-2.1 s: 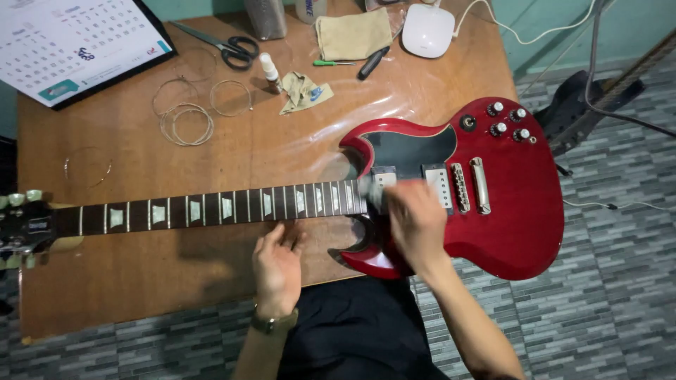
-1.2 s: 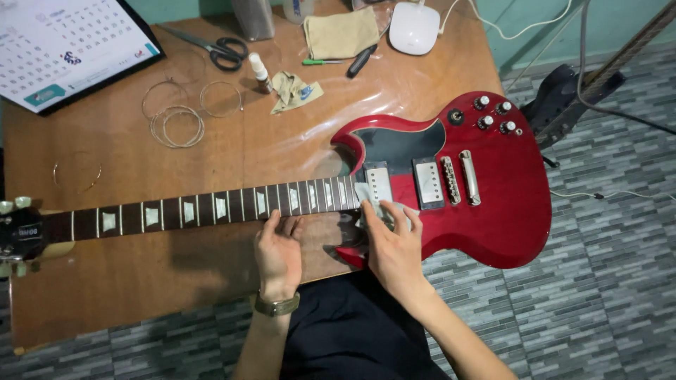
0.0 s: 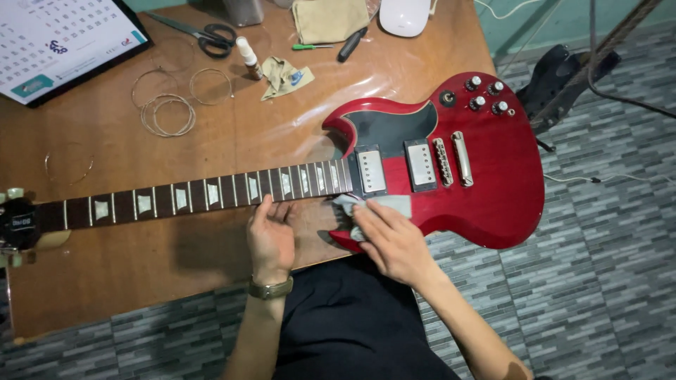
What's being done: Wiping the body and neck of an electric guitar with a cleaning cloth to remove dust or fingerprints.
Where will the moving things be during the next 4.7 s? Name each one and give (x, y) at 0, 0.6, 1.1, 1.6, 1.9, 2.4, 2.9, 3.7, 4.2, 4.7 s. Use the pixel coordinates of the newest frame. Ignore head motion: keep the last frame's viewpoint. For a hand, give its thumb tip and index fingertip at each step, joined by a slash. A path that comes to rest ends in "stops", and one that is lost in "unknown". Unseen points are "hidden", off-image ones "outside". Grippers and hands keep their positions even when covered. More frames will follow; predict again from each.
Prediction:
light grey cleaning cloth: (376, 209) (411, 215) (370, 223) (411, 217) (475, 214) (358, 228) (508, 151) (524, 97) (544, 134) (546, 197)
left hand: (269, 193)/(271, 206) (283, 201)/(278, 205) (315, 216)/(332, 209) (364, 226)/(363, 220) (359, 224)/(363, 227) (323, 212)/(338, 215) (341, 226)/(350, 224) stops
right hand: (358, 243)/(354, 213) (377, 254)/(390, 217) (349, 270)/(357, 231) (370, 276)/(395, 224) (438, 240)/(477, 214) (333, 279)/(336, 242) (502, 166)/(506, 145) (520, 98)/(513, 85) (518, 157)/(535, 129) (538, 214)/(536, 193)

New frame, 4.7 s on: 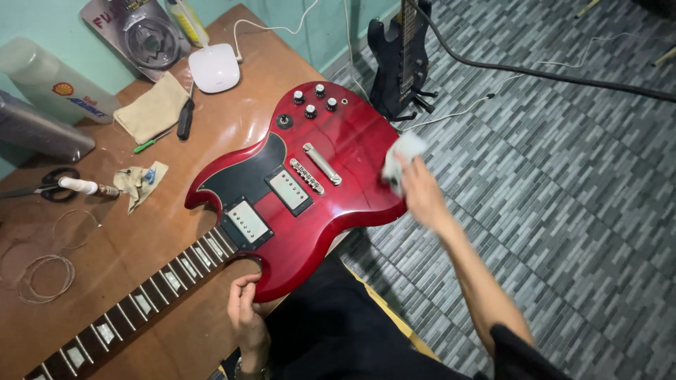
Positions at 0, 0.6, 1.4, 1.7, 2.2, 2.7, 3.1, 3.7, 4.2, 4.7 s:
light grey cleaning cloth: (402, 157) (385, 178) (358, 185) (398, 233) (342, 153) (331, 148) (306, 172) (283, 177) (287, 181) (287, 232)
left hand: (248, 286)/(259, 277) (252, 285)/(262, 277) (375, 247)/(346, 207) (380, 216)/(386, 199) (291, 256)/(286, 239) (212, 291)/(181, 279) (211, 296)/(175, 283) stops
right hand: (405, 175)/(395, 158) (384, 158)/(381, 140) (370, 177)/(378, 159) (410, 175)/(408, 164) (329, 179)/(319, 153) (321, 175)/(303, 148) (282, 189)/(275, 145) (265, 212)/(260, 176) (279, 208)/(268, 177) (274, 268)/(255, 242)

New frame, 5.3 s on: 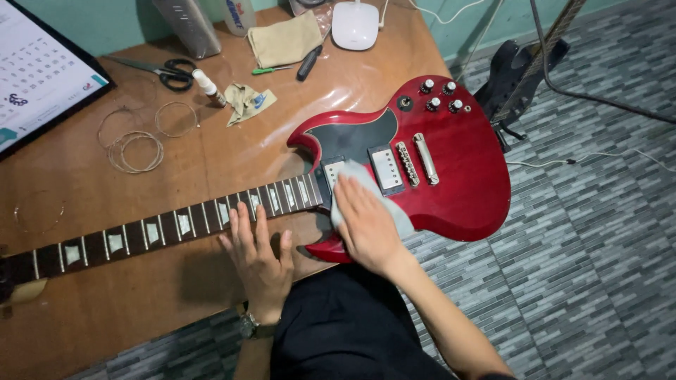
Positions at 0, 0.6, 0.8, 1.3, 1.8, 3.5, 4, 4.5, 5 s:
light grey cleaning cloth: (369, 195) (344, 131) (321, 139) (327, 131) (378, 126) (374, 121) (372, 121) (343, 119) (369, 118)
left hand: (285, 234)/(259, 208) (286, 235)/(260, 208) (287, 235)/(259, 209) (285, 235)/(257, 208) (285, 236)/(258, 209) outside/(398, 346) (294, 257)/(314, 228) (100, 311)/(74, 310) (142, 226)/(118, 219)
right hand: (336, 220)/(333, 185) (323, 151)/(319, 125) (292, 143)/(286, 137) (299, 144)/(290, 118) (349, 132)/(361, 104) (337, 121)/(346, 105) (343, 120)/(349, 103) (315, 119)/(319, 113) (347, 121)/(342, 109)

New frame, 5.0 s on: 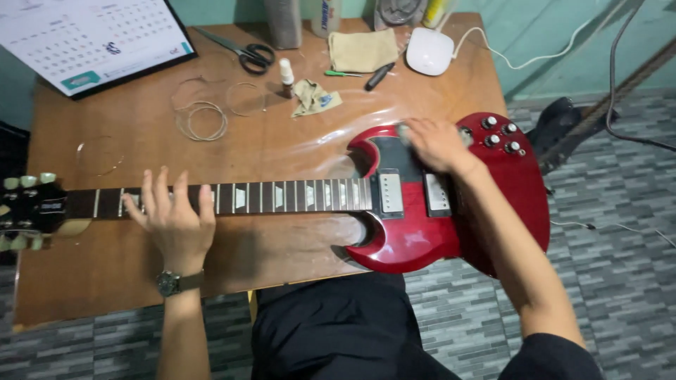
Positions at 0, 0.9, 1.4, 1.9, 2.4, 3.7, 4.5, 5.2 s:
light grey cleaning cloth: (428, 137) (478, 193) (473, 149) (480, 208) (477, 194) (509, 171) (566, 210) (506, 234)
left hand: (206, 186)/(186, 174) (202, 194)/(177, 173) (207, 194)/(181, 174) (207, 194)/(180, 176) (208, 196)/(182, 177) (201, 198)/(178, 181) (199, 199)/(175, 181) (194, 198)/(172, 179)
right hand: (406, 135)/(403, 123) (468, 231)/(465, 214) (450, 184)/(467, 151) (462, 247)/(479, 204) (461, 226)/(473, 191) (501, 194)/(500, 174) (586, 213)/(583, 202) (479, 254)/(492, 234)

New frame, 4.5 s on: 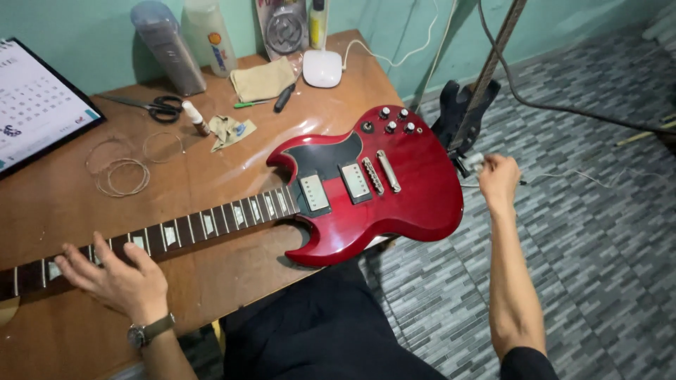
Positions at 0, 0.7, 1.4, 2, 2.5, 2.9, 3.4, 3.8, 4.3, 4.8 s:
light grey cleaning cloth: (472, 164) (420, 195) (335, 223) (438, 198) (347, 218) (354, 219) (332, 230) (309, 237) (420, 189) (399, 137)
right hand: (486, 161)/(482, 153) (405, 219)/(409, 199) (336, 252)/(338, 224) (421, 228)/(446, 203) (357, 245)/(354, 219) (350, 243)/(348, 214) (346, 246)/(349, 217) (309, 263)/(309, 233) (419, 197)/(444, 178) (404, 160)/(397, 149)

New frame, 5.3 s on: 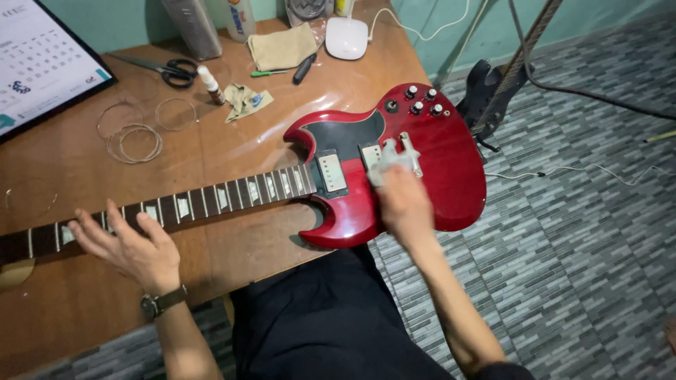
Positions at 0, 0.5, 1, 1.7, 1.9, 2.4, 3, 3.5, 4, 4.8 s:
light grey cleaning cloth: (394, 160) (375, 162) (323, 129) (337, 128) (309, 144) (303, 144) (317, 137) (319, 142) (376, 103) (319, 143)
right hand: (383, 188)/(386, 168) (370, 189)/(364, 164) (342, 155)/(319, 139) (343, 143)/(335, 135) (319, 158)/(308, 154) (317, 153)/(309, 150) (344, 150)/(337, 149) (338, 152)/(323, 152) (389, 128)/(377, 118) (337, 153)/(331, 156)

